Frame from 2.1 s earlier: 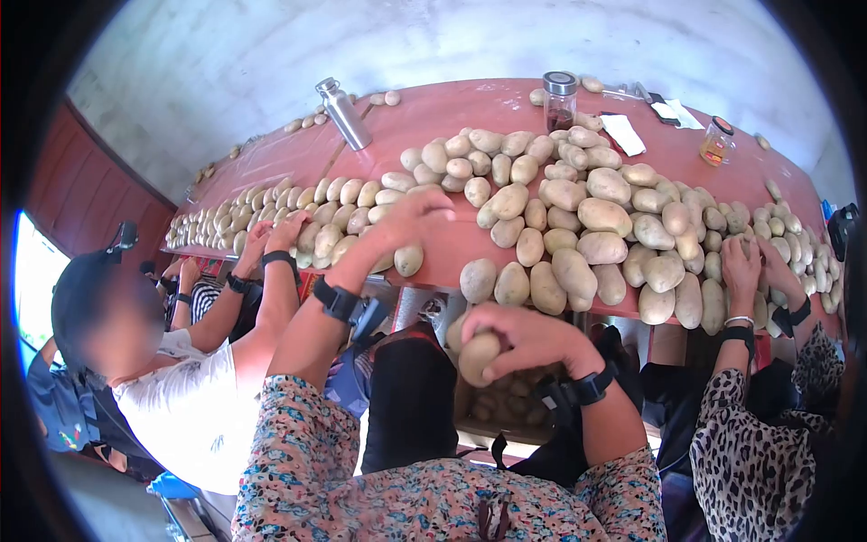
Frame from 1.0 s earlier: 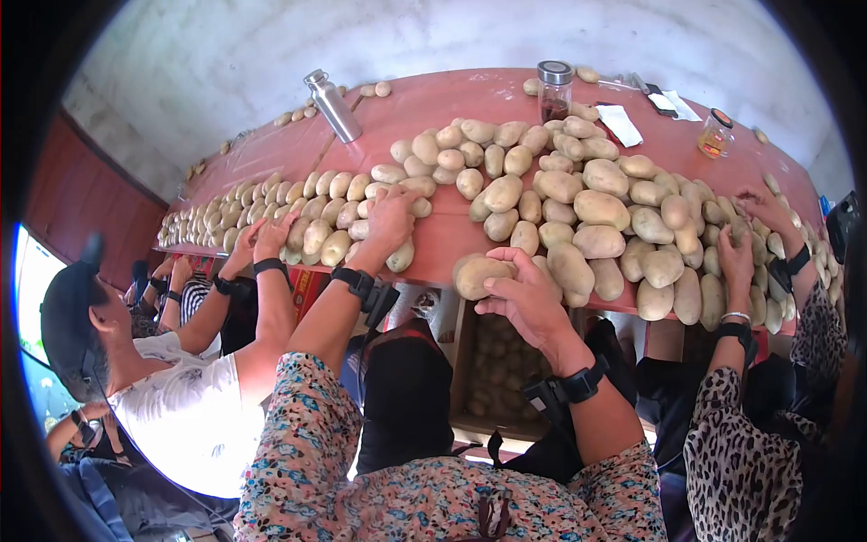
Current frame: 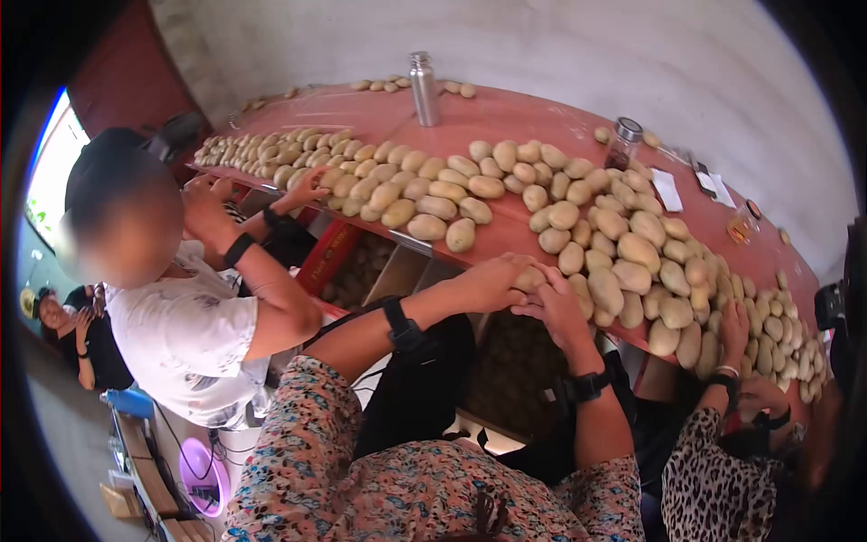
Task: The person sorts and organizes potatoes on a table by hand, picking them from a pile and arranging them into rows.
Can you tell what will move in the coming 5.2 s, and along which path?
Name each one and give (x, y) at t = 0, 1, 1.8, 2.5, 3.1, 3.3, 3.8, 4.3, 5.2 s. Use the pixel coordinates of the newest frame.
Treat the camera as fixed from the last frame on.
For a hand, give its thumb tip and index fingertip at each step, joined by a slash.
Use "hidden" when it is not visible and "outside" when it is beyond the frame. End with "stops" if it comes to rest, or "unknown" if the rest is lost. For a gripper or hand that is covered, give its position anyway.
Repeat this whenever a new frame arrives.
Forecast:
oval tan potato: (528, 279) (486, 252) (491, 243) (515, 227) (524, 245) stops
left hand: (527, 295)/(532, 264) (479, 263)/(472, 245) (491, 258)/(484, 231) (517, 237)/(508, 223) (534, 225)/(541, 212) (615, 268)/(635, 261) (631, 436)/(640, 435) (584, 398)/(588, 401) (399, 275)/(401, 274)
right hand: (535, 283)/(528, 265) (502, 277)/(498, 271) (502, 273)/(495, 272) (604, 248)/(595, 244) (602, 250)/(588, 251) (602, 249)/(587, 253) (591, 251)/(576, 260) (585, 257)/(572, 262) (577, 257)/(567, 266)

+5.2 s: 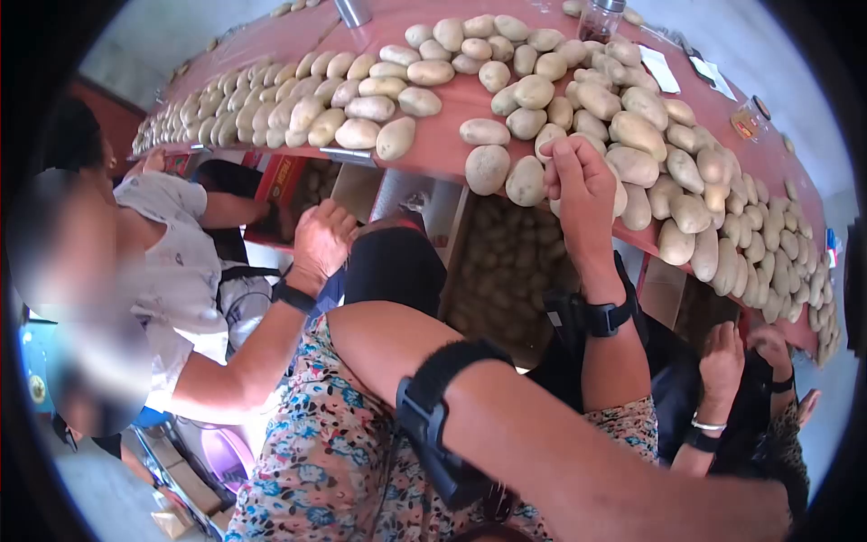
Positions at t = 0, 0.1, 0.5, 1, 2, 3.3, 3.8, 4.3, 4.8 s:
yellowish oval potato: (534, 92) (534, 92) (534, 92) (526, 89) (450, 106) (451, 157) stops
left hand: (328, 206)/(330, 204) (461, 259)/(470, 267) (521, 75)/(512, 62) (530, 97)/(518, 77) (454, 125)/(438, 86) (403, 131)/(389, 116) (438, 128)/(433, 115) (456, 146)/(461, 131) (463, 131)/(455, 117)
right hand: (558, 145)/(545, 158) (562, 147)/(548, 157) (621, 137)/(599, 141) (618, 135)/(598, 140) (573, 131)/(554, 140) (543, 146)/(533, 154) (555, 146)/(545, 154) (542, 149)/(533, 157) (555, 148)/(543, 159)

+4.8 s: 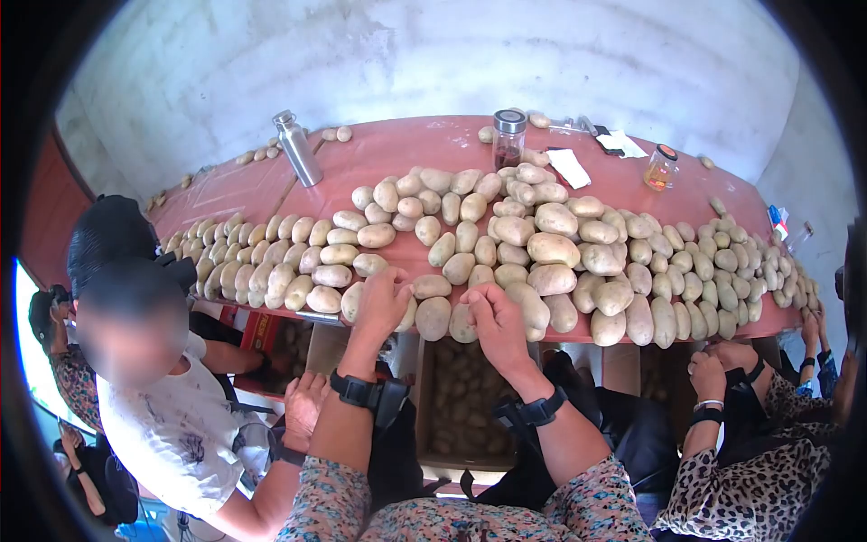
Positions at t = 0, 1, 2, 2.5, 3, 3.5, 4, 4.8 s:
plump tan potato: hidden hidden hidden hidden hidden (422, 424) (410, 352) (377, 300)
left hand: (408, 288)/(400, 277) (383, 222)/(384, 218) (336, 222)/(340, 222) (342, 221)/(347, 222) (375, 240)/(375, 237) (379, 256)/(377, 250) (362, 268)/(363, 262) (351, 290)/(354, 281)
right hand: (472, 295)/(466, 305) (454, 379)/(451, 377) (460, 422)/(459, 398) (452, 422)/(462, 399) (442, 399)/(449, 380) (403, 358)/(405, 350) (418, 346)/(405, 355) (378, 304)/(398, 295)

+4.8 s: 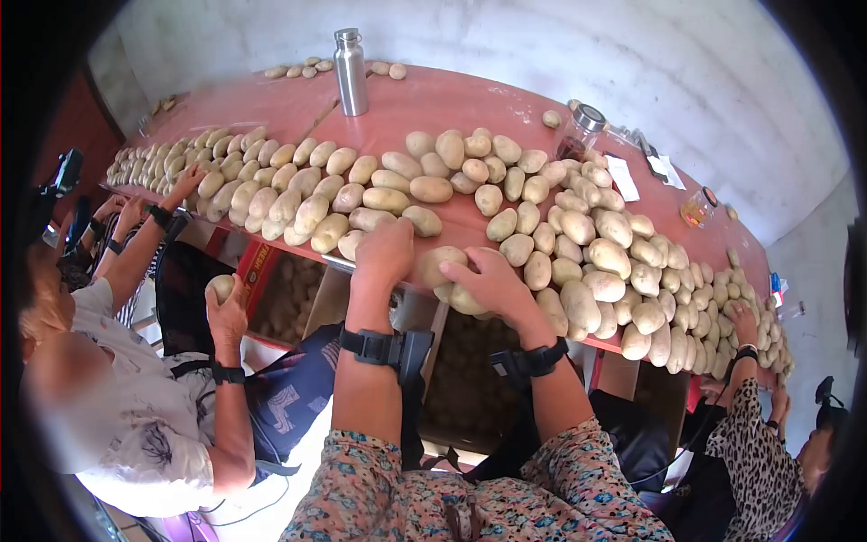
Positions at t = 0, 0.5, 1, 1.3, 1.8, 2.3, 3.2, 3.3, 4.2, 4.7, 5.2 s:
yellowish oval potato: (453, 292) (453, 292) (453, 292) (453, 292) (453, 292) (453, 292) (453, 292) (453, 292) (457, 281) stops
small pale potato: hidden hidden hidden hidden hidden hidden (477, 223) (468, 220) (459, 237) stops
left hand: (402, 244)/(405, 235) (406, 248)/(414, 240) (408, 247)/(414, 241) (413, 263)/(420, 234) (413, 274)/(421, 242) (420, 277)/(430, 236) (434, 280)/(437, 243) (431, 290)/(439, 242) (435, 269)/(433, 233) (434, 275)/(433, 237) (427, 186)/(420, 171)
right hand: (445, 271)/(460, 265) (445, 266)/(454, 240) (434, 269)/(446, 242) (430, 285)/(432, 262) (433, 300)/(435, 278) (438, 302)/(438, 294) (472, 230)/(489, 196) (465, 229)/(483, 195) (460, 302)/(448, 285) (452, 303)/(454, 265) (472, 289)/(484, 253)

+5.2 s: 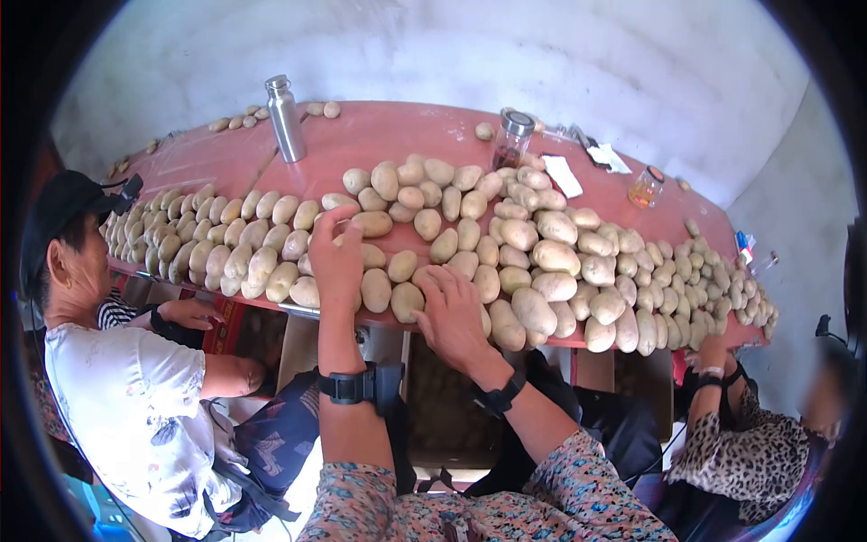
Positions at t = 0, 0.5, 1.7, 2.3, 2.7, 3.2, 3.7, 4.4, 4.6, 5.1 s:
small roundish potato: (428, 224) (428, 224) (428, 224) (428, 224) (428, 224) (428, 224) (428, 224) (420, 224) (426, 216) (455, 263)
left hand: (358, 225)/(350, 211) (321, 219)/(323, 217) (361, 216)/(362, 215) (374, 225)/(377, 221) (398, 227)/(399, 225) (389, 221)/(389, 216) (309, 223)/(316, 223) (325, 207)/(329, 209) (336, 206)/(339, 208) (347, 210)/(349, 215)
right hand: (419, 314)/(422, 279) (427, 222)/(421, 194) (531, 213)/(525, 204) (747, 202)/(742, 188) (686, 421)/(689, 417) unknown

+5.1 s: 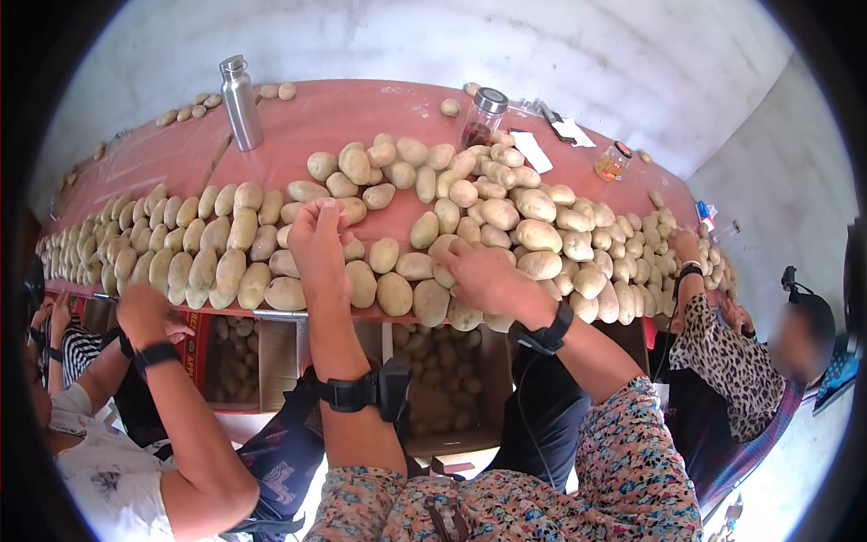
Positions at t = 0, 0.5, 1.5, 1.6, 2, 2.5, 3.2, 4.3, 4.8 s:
small roundish potato: (446, 249) (456, 274) stops
small tan potato: (412, 150) (412, 150) (412, 150) (412, 150) (412, 150) (412, 150) (412, 150) (411, 150) (467, 135)
left hand: (331, 201)/(333, 205) (340, 204)/(344, 204) (348, 198)/(349, 199) (348, 198)/(351, 201) (349, 197)/(352, 200) (357, 193)/(361, 196) (360, 187)/(363, 189) (370, 185)/(371, 187) (370, 184)/(374, 187)
right hand: (456, 289)/(441, 255) (790, 497)/(769, 526) (791, 457)/(796, 482) (791, 336)/(801, 326) (469, 170)/(467, 163) (456, 180)/(455, 179) (437, 159)/(427, 143) (410, 157)/(405, 140) (466, 145)/(471, 123)

